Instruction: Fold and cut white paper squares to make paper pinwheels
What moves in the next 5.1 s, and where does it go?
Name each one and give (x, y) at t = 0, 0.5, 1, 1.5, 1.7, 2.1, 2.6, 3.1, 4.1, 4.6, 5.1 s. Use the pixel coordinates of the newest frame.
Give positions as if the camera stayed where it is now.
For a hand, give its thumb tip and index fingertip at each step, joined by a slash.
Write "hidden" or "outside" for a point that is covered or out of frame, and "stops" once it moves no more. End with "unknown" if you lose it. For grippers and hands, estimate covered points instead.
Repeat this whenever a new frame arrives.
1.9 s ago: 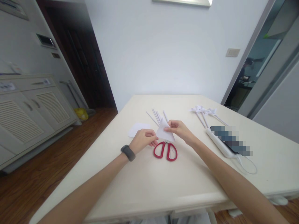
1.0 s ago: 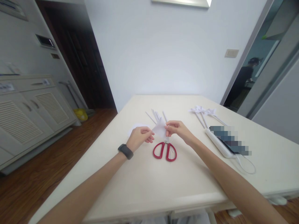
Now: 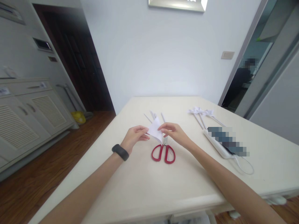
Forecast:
white folded paper triangle: (156, 130) (160, 133) (162, 133) (162, 133) (162, 133) (162, 132) (162, 133) (162, 132) (159, 128) stops
left hand: (149, 129)/(149, 131) (153, 131)/(154, 135) (155, 135)/(154, 136) (155, 137)/(155, 137) (155, 137)/(155, 137) (154, 134)/(154, 136) (154, 135)/(154, 138) (154, 135)/(154, 138) (151, 131)/(151, 133) stops
right hand: (162, 130)/(159, 131) (161, 132)/(159, 132) (163, 131)/(160, 131) (163, 131)/(161, 132) (163, 131)/(161, 132) (163, 131)/(160, 131) (163, 132)/(159, 131) (162, 131)/(160, 131) (166, 128)/(167, 130) stops

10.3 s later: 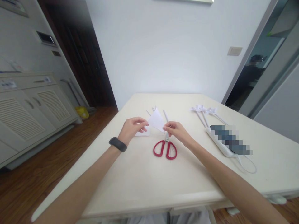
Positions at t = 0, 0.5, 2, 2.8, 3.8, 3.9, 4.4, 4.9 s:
white folded paper triangle: (156, 121) (156, 120) (155, 119) (161, 127) (162, 130) stops
left hand: (149, 122)/(148, 125) (149, 122)/(148, 125) (147, 122)/(148, 124) (153, 127)/(152, 130) (153, 130)/(153, 132) stops

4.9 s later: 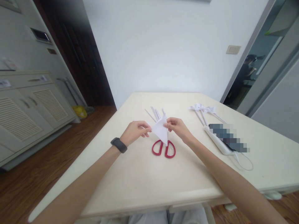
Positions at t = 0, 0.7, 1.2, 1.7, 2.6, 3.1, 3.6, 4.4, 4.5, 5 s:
white folded paper triangle: (161, 129) (161, 130) (161, 131) (162, 132) (160, 130) (158, 128) (154, 127) stops
left hand: (152, 129)/(151, 131) (153, 130)/(151, 131) (153, 130)/(151, 132) (153, 130)/(152, 132) (153, 127)/(154, 129) (154, 128)/(154, 130) (149, 124)/(148, 126) (149, 125)/(148, 127) (150, 126)/(150, 127) (155, 133)/(156, 133)
right hand: (164, 125)/(166, 125) (165, 123)/(166, 125) (165, 123)/(167, 125) (165, 123)/(167, 125) (166, 121)/(167, 123) (165, 121)/(166, 123) (164, 122)/(164, 126) (167, 120)/(165, 128) stops

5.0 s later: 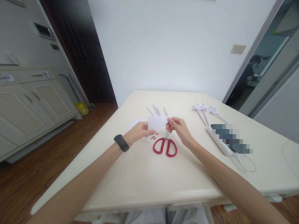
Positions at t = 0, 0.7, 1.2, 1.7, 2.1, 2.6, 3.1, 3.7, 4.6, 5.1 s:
white folded paper triangle: (156, 124) (161, 124) (166, 122) (166, 122) (169, 121) stops
left hand: (157, 131)/(158, 131) (160, 134)/(162, 134) (160, 131)/(159, 134) (162, 132)/(162, 133) (162, 128)/(161, 131) (161, 128)/(159, 130) (161, 129)/(159, 129) (161, 128)/(160, 127) (161, 128)/(161, 124) (160, 127)/(160, 127)
right hand: (170, 118)/(168, 127) (160, 132)/(163, 140) (162, 128)/(164, 139) (163, 128)/(161, 138) (163, 127)/(161, 139) (163, 128)/(162, 139) (164, 127)/(163, 137) stops

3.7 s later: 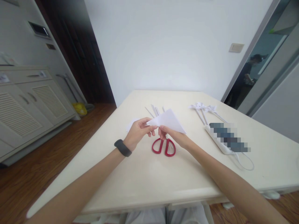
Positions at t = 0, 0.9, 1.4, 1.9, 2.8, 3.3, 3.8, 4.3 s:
white folded paper triangle: (168, 121) (168, 121) (167, 121) (167, 121) (167, 122) (168, 120) (165, 126) (163, 126)
left hand: (158, 127)/(158, 126) (158, 127)/(159, 124) (158, 127)/(158, 127) (157, 127)/(157, 128) (152, 126)/(152, 128) (158, 128)/(158, 133) (155, 135)/(156, 140) (154, 136)/(154, 142)
right hand: (162, 127)/(161, 136) (161, 128)/(161, 136) (161, 128)/(161, 136) (161, 129)/(160, 136) (161, 131)/(160, 137) (163, 128)/(161, 135) (160, 138)/(160, 142) (162, 136)/(163, 141)

